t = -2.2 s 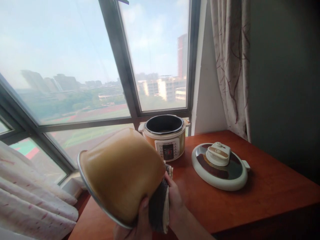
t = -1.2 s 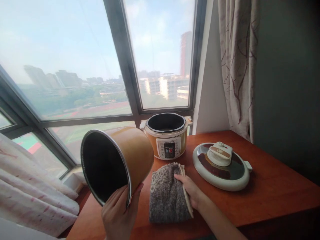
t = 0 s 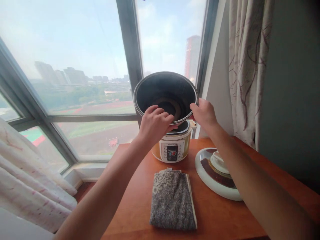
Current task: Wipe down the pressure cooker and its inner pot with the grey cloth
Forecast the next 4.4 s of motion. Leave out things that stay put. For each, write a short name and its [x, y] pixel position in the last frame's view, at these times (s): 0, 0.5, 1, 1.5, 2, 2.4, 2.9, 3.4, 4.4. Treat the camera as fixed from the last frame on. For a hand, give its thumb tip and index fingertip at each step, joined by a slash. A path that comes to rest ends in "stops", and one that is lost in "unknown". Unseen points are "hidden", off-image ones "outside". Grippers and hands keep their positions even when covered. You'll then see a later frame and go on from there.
golden inner pot: [166, 100] [170, 110] [170, 120] [170, 124] [170, 125] [170, 125] [170, 125] [170, 125] hidden
pressure cooker lid: [220, 173] [220, 173] [220, 173] [220, 173] [220, 173] [222, 172] [222, 172] [219, 136] [165, 122]
left hand: [174, 126]/[170, 124] [159, 106]/[153, 95] [158, 119]/[148, 108] [158, 126]/[153, 117] [152, 125]/[148, 119] [150, 148]/[149, 144] [155, 153]/[154, 148] [157, 146]/[151, 138] [158, 146]/[150, 137]
right hand: [192, 107]/[191, 109] [189, 109]/[189, 111] [183, 117]/[185, 118] [184, 124]/[186, 124] [191, 123]/[193, 121] [215, 152]/[217, 148] [214, 156]/[217, 153] [219, 118]/[223, 114] [164, 112]/[166, 109]

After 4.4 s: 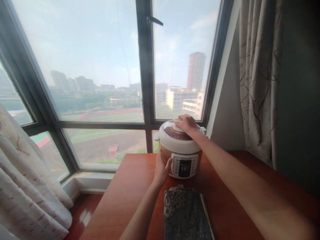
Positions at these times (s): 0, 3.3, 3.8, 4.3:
grey cloth: [186, 216] [186, 216] [186, 216] [194, 225]
pressure cooker lid: [181, 133] [232, 147] [236, 148] [241, 148]
gold and white pressure cooker body: [181, 157] [233, 178] [236, 178] [241, 178]
right hand: [176, 122]/[178, 119] [270, 154]/[269, 162] unknown

